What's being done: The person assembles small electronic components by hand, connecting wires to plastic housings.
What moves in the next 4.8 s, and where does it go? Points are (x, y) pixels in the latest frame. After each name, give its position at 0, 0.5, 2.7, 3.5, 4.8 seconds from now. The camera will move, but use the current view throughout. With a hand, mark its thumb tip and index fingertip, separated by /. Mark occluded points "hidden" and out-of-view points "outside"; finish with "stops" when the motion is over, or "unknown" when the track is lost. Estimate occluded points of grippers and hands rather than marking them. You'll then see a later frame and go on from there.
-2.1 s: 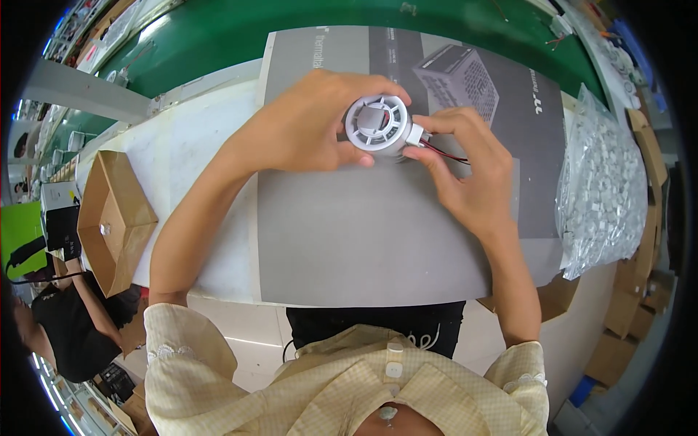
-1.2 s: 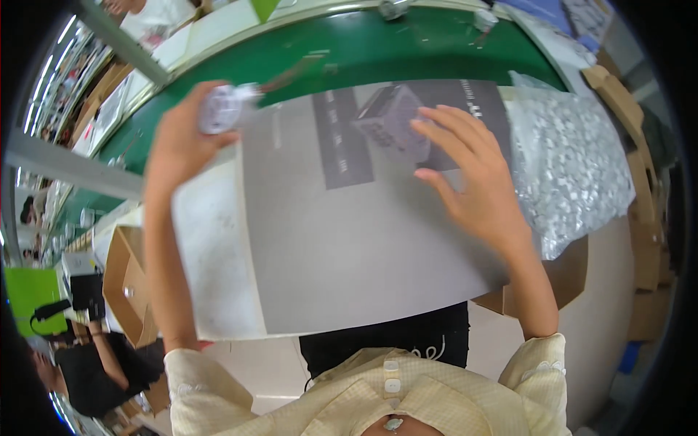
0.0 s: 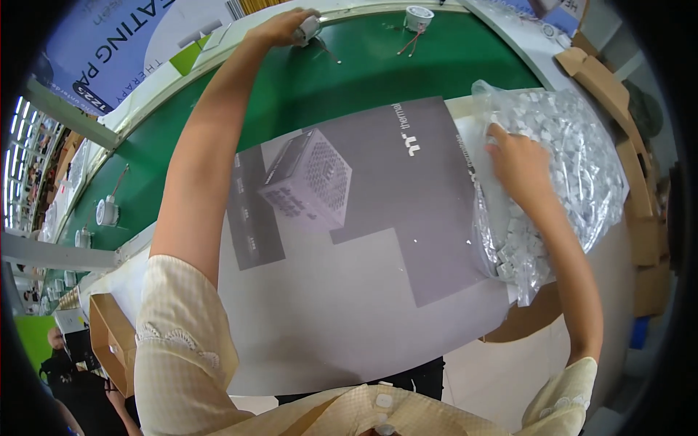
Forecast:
round white housing with wires: (306, 29) (253, 165) (189, 280) stops
left hand: (291, 40)/(319, 13) (285, 146)/(289, 138) (268, 256)/(281, 238) (258, 266)/(267, 260) (273, 268)/(280, 257)
right hand: (491, 151)/(492, 132) (447, 225)/(432, 191) (502, 138)/(493, 113) (528, 156)/(516, 134) (347, 246)/(322, 220)

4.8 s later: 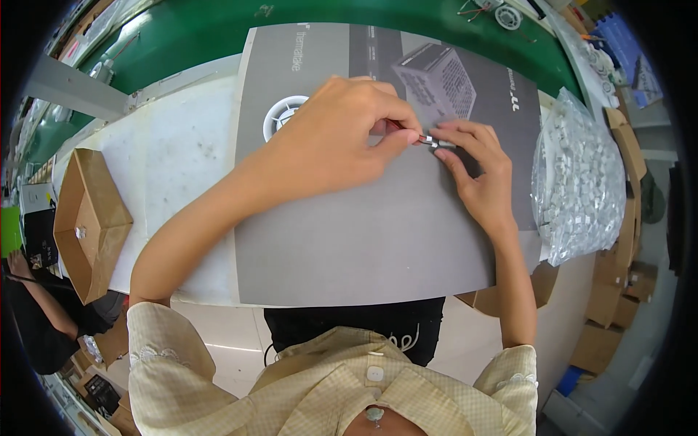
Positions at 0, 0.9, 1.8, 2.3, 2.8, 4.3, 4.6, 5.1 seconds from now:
round white housing with wires: (286, 118) (286, 118) (286, 118) (286, 118) (286, 118) (286, 118) (326, 145) (370, 172)
small white plastic connector: (444, 143) (433, 172) (447, 173) (458, 137) (451, 151) (414, 157) (396, 151) (403, 175)
left hand: (410, 139)/(415, 132) (412, 137)/(403, 130) (404, 144)/(398, 141) (414, 144)/(403, 146) (421, 140)/(413, 144) (384, 169)/(389, 145) (305, 185)/(335, 120) (364, 203)/(382, 139)
right hand: (443, 155)/(441, 119) (433, 186)/(428, 154) (452, 186)/(446, 160) (460, 147)/(451, 114) (453, 162)/(455, 127) (426, 169)/(419, 137) (411, 172)/(404, 141) (412, 189)/(409, 167)

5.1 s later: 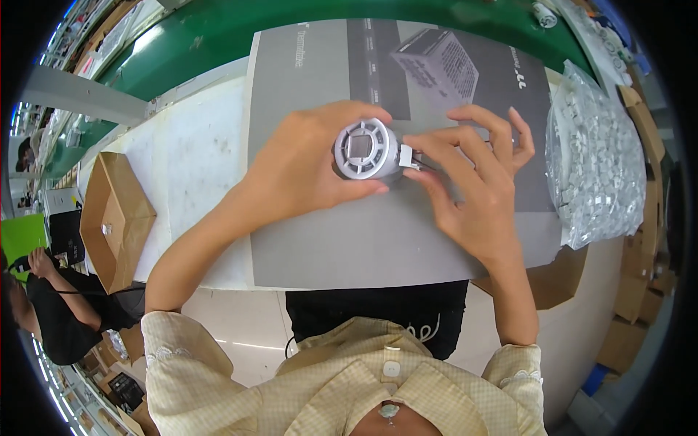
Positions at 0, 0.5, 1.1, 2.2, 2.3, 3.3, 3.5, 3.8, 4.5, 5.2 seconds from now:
round white housing with wires: (366, 149) (373, 158) (380, 153) (384, 155) (383, 152) (169, 46) (162, 45) stops
round white housing with wires: hidden hidden hidden hidden hidden outside outside outside (380, 206) (356, 143)
small white plastic connector: (407, 156) (413, 159) (425, 155) (421, 147) (420, 146) hidden hidden hidden hidden hidden
small white plastic connector: hidden hidden hidden hidden hidden hidden hidden hidden (490, 186) (476, 184)
left hand: (372, 185)/(384, 122) (382, 194)/(391, 128) (388, 187)/(399, 124) (387, 186)/(393, 123) (387, 185)/(392, 122) (188, 29)/(172, 14) outside outside (382, 152)/(386, 190) (367, 163)/(366, 122)
right hand: (418, 170)/(411, 147) (424, 169)/(417, 149) (427, 169)/(430, 143) (430, 161)/(423, 137) (429, 160)/(421, 135) (563, 146)/(564, 125) (572, 149)/(571, 128) (571, 156)/(569, 137) (481, 199)/(479, 149) (457, 185)/(454, 155)

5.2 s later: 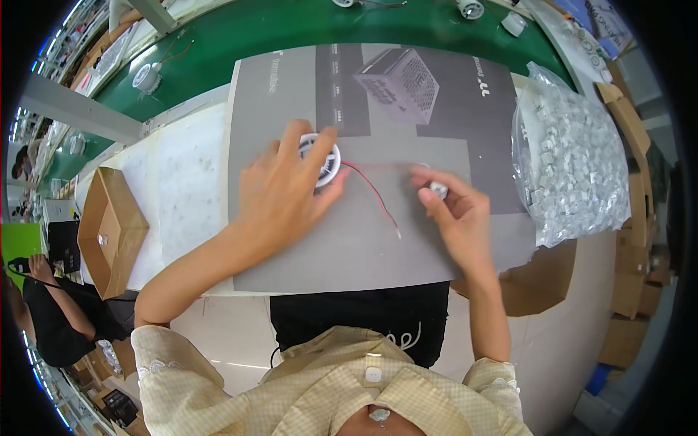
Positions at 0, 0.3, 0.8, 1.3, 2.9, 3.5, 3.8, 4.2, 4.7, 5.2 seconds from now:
round white housing with wires: (318, 159) (269, 141) hidden hidden hidden hidden hidden (317, 161) (339, 158) (345, 159)
small white plastic connector: (437, 190) (459, 174) (445, 160) (436, 170) (433, 124) (405, 158) (400, 154) (378, 169) (371, 161) (381, 164)
left hand: (330, 177)/(327, 139) (309, 164)/(329, 152) (362, 152)/(369, 152) (396, 131)/(397, 129) (408, 125)/(407, 151) (383, 156)/(378, 151) (363, 163)/(361, 153) (313, 191)/(328, 135) (343, 192)/(359, 130) (352, 196)/(364, 133)
right hand: (418, 192)/(415, 165) (453, 182)/(453, 142) (458, 174)/(444, 143) (436, 179)/(434, 156) (433, 134)/(439, 97) (420, 170)/(408, 138) (411, 177)/(406, 150) (390, 185)/(386, 160) (376, 177)/(371, 148) (386, 174)/(382, 149)

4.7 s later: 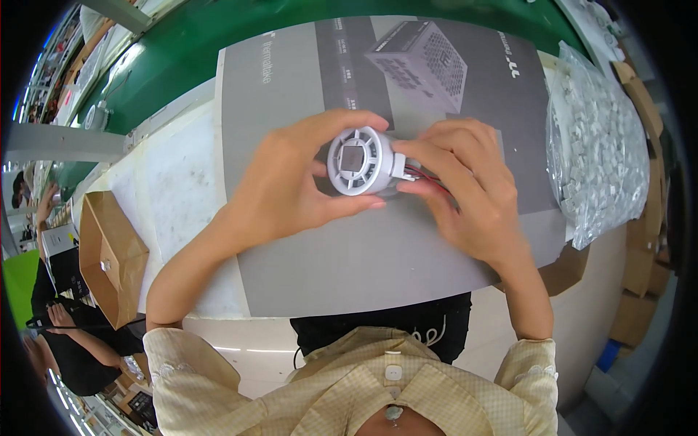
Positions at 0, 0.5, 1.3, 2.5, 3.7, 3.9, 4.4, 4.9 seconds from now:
round white housing with wires: (360, 161) (367, 166) (363, 165) (120, 90) stops
round white housing with wires: hidden hidden hidden outside (291, 68) (318, 102) stops
small white plastic connector: hidden hidden hidden hidden (506, 179) (498, 172) (496, 148) (493, 135)
left hand: (366, 201)/(382, 125) (377, 206)/(388, 128) (383, 202)/(393, 127) outside (401, 146)/(421, 107) (365, 130)/(406, 48) (358, 129)/(379, 113) (446, 140)/(444, 132)
right hand: (406, 183)/(401, 151) (417, 178)/(414, 151) (420, 174)/(412, 136) (568, 140)/(568, 123) (496, 190)/(494, 163) (491, 186)/(487, 162) (497, 155)/(486, 127) (494, 148)/(490, 114)

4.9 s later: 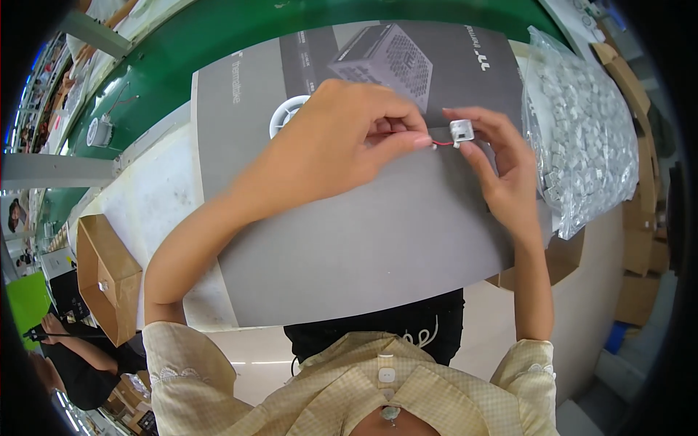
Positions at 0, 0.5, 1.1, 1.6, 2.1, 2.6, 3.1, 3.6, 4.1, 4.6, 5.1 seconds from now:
round white housing with wires: (288, 117) (288, 117) (288, 117) (288, 117) (304, 121) (324, 127) (349, 135) (364, 132) (115, 86) (111, 92) (111, 92)
round white housing with wires: outside outside outside outside outside outside outside outside outside outside (203, 56)
small white plastic connector: (461, 131) (443, 143) (476, 142) (456, 136) (452, 143) (407, 150) (393, 142) (396, 138) hidden hidden hidden
left hand: (409, 142)/(408, 134) (403, 156)/(410, 150) (411, 136)/(403, 132) (417, 151)/(404, 150) (428, 147)/(414, 147) (372, 162)/(378, 129) (338, 168)/(374, 111) (349, 160)/(371, 106) (132, 94)/(120, 85) (231, 17)/outside (214, 58)/(212, 42)
right hand: (464, 145)/(456, 111) (447, 159)/(446, 125) (486, 138)/(457, 123) (450, 151)/(452, 102) (436, 159)/(445, 116) (426, 162)/(417, 132) (401, 158)/(396, 128) (401, 155)/(398, 122) (550, 119)/(555, 88) (547, 107)/(545, 82) (552, 117)/(550, 94)

